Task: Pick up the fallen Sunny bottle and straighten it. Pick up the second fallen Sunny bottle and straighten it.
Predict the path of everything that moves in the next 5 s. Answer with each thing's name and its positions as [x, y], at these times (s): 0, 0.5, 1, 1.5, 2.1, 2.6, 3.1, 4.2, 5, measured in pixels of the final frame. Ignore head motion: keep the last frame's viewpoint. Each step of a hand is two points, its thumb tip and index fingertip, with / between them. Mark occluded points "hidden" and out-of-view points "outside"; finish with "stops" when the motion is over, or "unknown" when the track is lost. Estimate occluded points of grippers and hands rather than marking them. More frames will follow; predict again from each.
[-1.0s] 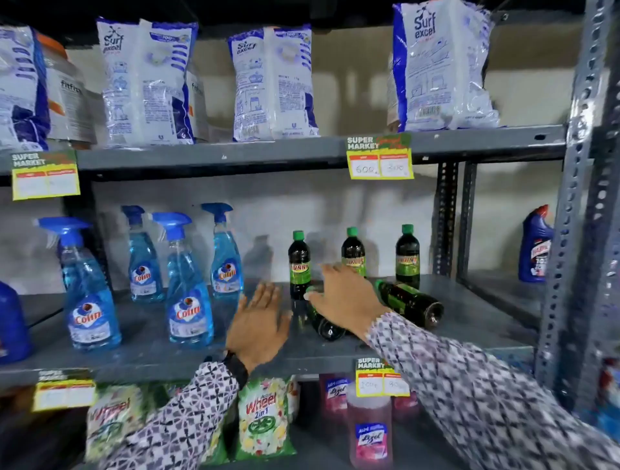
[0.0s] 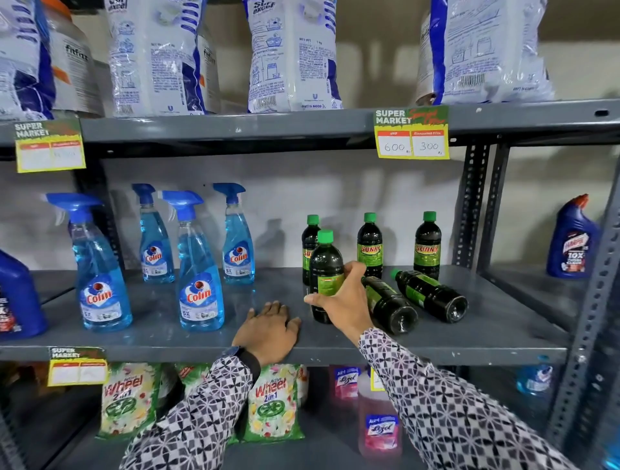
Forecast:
dark Sunny bottle with green cap: [326, 278] [327, 278] [328, 279] [324, 291] stops
dark Sunny bottle with green cap: [387, 303] [387, 303] [387, 303] [387, 303] [386, 304] [381, 277] [385, 277] [389, 279] [401, 293]
right hand: [305, 300]/[342, 272] [305, 301]/[334, 270] [308, 299]/[333, 268] [311, 323]/[331, 287] [363, 285]/[388, 278] [362, 276]/[386, 278] [360, 291]/[394, 271] [372, 298]/[389, 273] [403, 288]/[415, 278]

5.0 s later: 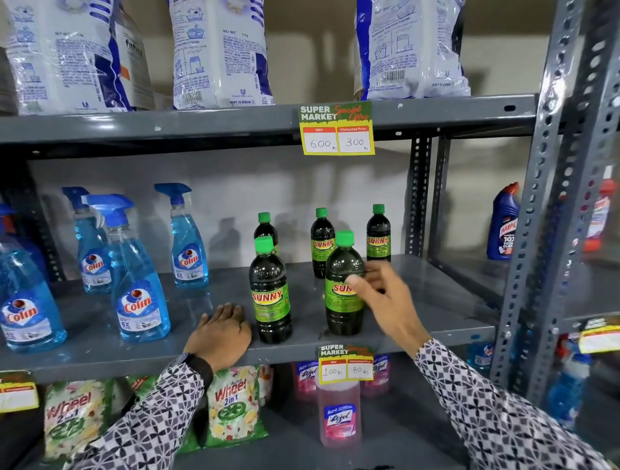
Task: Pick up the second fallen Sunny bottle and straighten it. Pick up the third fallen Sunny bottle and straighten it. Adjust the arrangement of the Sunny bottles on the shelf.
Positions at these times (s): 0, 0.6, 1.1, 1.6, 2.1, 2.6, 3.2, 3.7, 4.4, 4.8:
dark Sunny bottle with green cap: [383, 285] [384, 285] [390, 265] [393, 267] [399, 268] [406, 274] [417, 280] stops
left hand: [241, 321]/[238, 304] [244, 319]/[241, 303] [242, 327]/[241, 307] [243, 325]/[241, 306] [244, 326]/[242, 307] [241, 327]/[241, 309] [244, 314]/[249, 305] [263, 318]/[259, 284] [287, 317]/[291, 296] [338, 317]/[332, 278]
right hand: [344, 282]/[359, 270] [365, 281]/[382, 280] [373, 284]/[404, 262] [395, 294]/[397, 265] [390, 290]/[405, 262] [392, 302]/[407, 273] [422, 295]/[434, 286] [273, 328]/[283, 286] [353, 315]/[359, 290] [348, 324]/[352, 287]

